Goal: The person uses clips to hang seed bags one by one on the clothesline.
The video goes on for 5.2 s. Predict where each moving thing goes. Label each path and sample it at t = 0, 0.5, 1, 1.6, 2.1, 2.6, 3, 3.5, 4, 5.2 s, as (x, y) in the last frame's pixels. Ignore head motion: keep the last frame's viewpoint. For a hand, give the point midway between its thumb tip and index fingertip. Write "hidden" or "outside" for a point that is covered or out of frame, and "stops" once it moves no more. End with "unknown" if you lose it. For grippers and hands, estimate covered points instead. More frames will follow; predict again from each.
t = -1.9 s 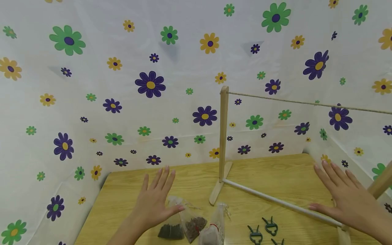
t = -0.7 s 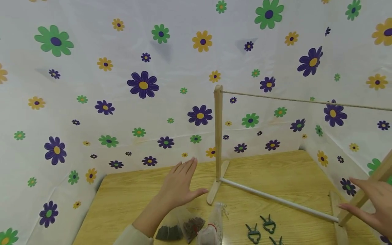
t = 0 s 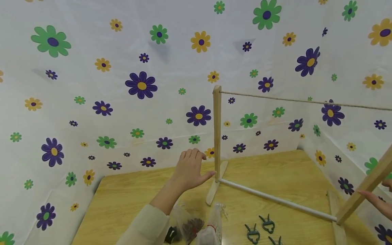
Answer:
wooden clothesline rack: (296, 154) (296, 154) (296, 152) (293, 150) (279, 146) (260, 145) (246, 144) (232, 145) (218, 146) (215, 146)
left hand: (203, 164) (207, 154) (211, 148) (207, 145) (198, 147) (186, 149) (174, 153) (162, 159) (151, 164) (164, 208)

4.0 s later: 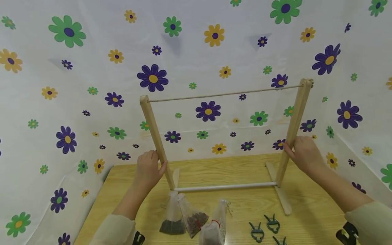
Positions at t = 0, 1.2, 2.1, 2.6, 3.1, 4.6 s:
seed bag with red drawstring: (211, 233) (211, 233) (211, 233) (212, 233) (215, 234) (229, 191)
green plastic clip: (273, 225) (273, 225) (273, 225) (272, 226) (269, 213) (271, 159)
left hand: (159, 158) (171, 201) (196, 234) (201, 233) (199, 230) (221, 174)
right hand: (277, 145) (267, 175) (259, 213) (257, 216) (262, 211) (255, 162)

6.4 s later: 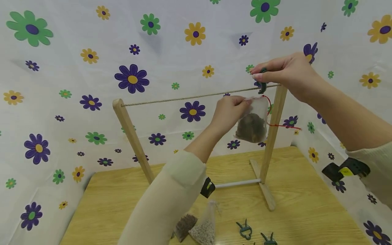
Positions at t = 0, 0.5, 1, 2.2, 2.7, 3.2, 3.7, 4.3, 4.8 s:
green plastic clip: (263, 80) (256, 85) (254, 85) (253, 95) stops
left hand: (241, 104) (241, 95) (240, 97) (225, 135) (214, 162) (202, 187) (201, 206) (201, 217) (200, 219)
right hand: (242, 77) (237, 83) (237, 87) (249, 115) (247, 158) (245, 183) (237, 204) (232, 220) (232, 219)

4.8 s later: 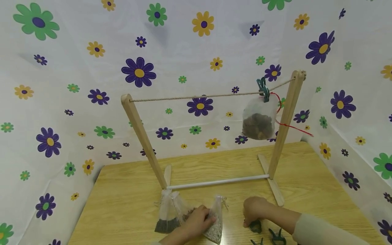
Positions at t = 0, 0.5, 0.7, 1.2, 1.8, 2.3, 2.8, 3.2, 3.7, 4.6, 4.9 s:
mesh bag of pale seeds: (215, 225) (217, 225) (218, 224) (219, 213) (207, 176) (213, 149) (223, 134) (225, 128) (226, 125) (225, 126) (224, 132)
green plastic clip: (255, 225) (247, 213) (245, 197) (249, 175) (249, 157) (243, 132) (238, 90) (232, 84) (230, 89) (229, 93) (227, 101)
left hand: (207, 214) (210, 211) (211, 208) (209, 198) (198, 165) (204, 140) (214, 122) (216, 115) (216, 110) (215, 108) (215, 114)
right hand: (240, 214) (239, 204) (237, 197) (233, 174) (232, 159) (226, 134) (222, 95) (214, 81) (213, 87) (218, 90) (227, 88)

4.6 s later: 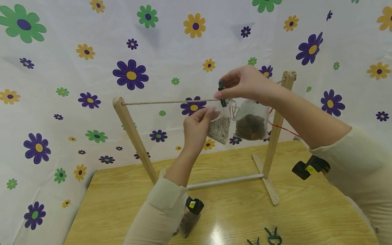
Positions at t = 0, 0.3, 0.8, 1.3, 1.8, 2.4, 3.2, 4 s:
green plastic clip: (222, 94) (220, 102) stops
left hand: (208, 109) (209, 116) (202, 129) (198, 151) (192, 183) (180, 209) (175, 213) (179, 206)
right hand: (211, 92) (220, 89) (233, 115) (237, 142) (237, 173) (246, 202) (261, 225) (260, 225)

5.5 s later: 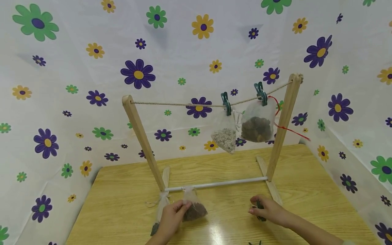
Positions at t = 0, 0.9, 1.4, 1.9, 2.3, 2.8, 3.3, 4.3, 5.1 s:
mesh bag of brown seeds: (194, 208) (190, 182) (191, 172) (192, 153) (194, 143) (196, 136) (197, 130) (194, 130) (197, 137)
green plastic clip: (260, 210) (253, 181) (244, 166) (230, 142) (216, 106) (201, 92) (194, 92) (196, 102) (193, 106)
left hand: (186, 199) (183, 177) (183, 165) (185, 148) (187, 137) (190, 127) (190, 119) (187, 116) (183, 125)
right hand: (241, 200) (234, 181) (228, 170) (215, 148) (201, 116) (186, 91) (178, 92) (180, 102) (187, 102)

